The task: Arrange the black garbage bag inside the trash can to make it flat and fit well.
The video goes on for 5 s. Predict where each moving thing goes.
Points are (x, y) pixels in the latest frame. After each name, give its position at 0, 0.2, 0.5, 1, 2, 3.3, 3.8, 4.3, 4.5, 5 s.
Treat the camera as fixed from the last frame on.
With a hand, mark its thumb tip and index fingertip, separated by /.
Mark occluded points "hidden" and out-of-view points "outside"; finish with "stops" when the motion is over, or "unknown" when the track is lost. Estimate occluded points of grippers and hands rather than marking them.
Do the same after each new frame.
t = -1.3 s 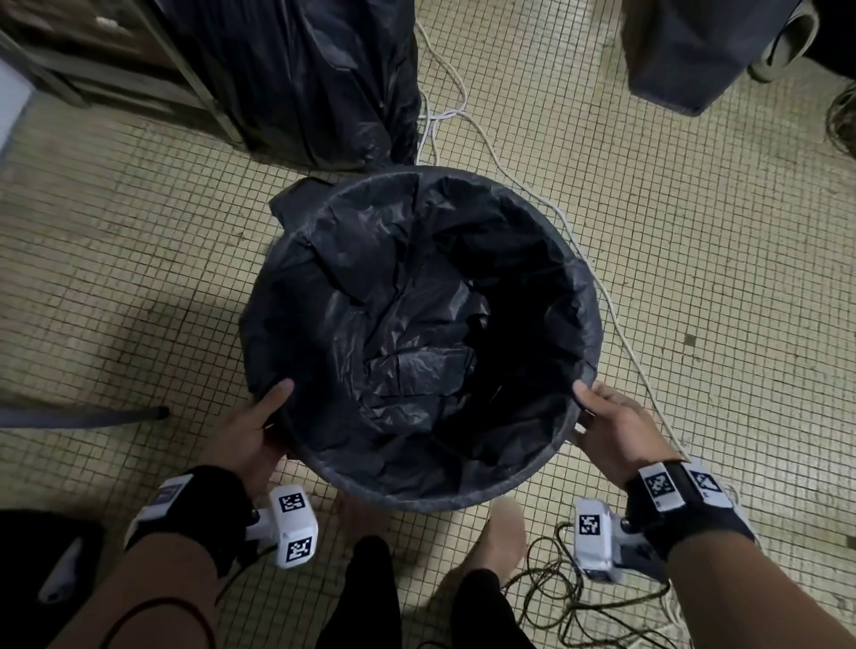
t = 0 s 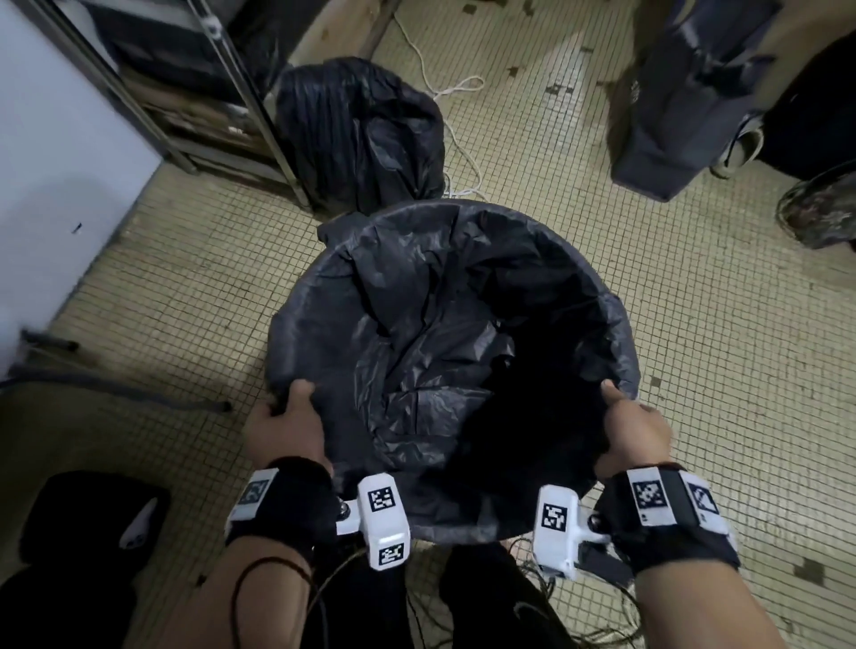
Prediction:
round trash can lined with black garbage bag: (452, 371) (476, 374) (522, 351) (458, 197) outside (77, 141) (104, 182) (58, 167) (41, 161) (36, 159)
left hand: (308, 381)/(310, 397) (298, 386)/(299, 421) (283, 363)/(280, 395) (203, 257)/(203, 286) outside outside/(20, 236) (40, 244)/(65, 265) (2, 232)/(26, 251) outside/(11, 242) outside/(8, 244)
right hand: (599, 381)/(600, 399) (652, 394)/(651, 408) (747, 361)/(747, 377) (708, 143)/(700, 176) outside (151, 72)/(171, 84) (165, 123)/(186, 124) (120, 112)/(137, 116) (107, 105)/(121, 110) (101, 104)/(117, 109)

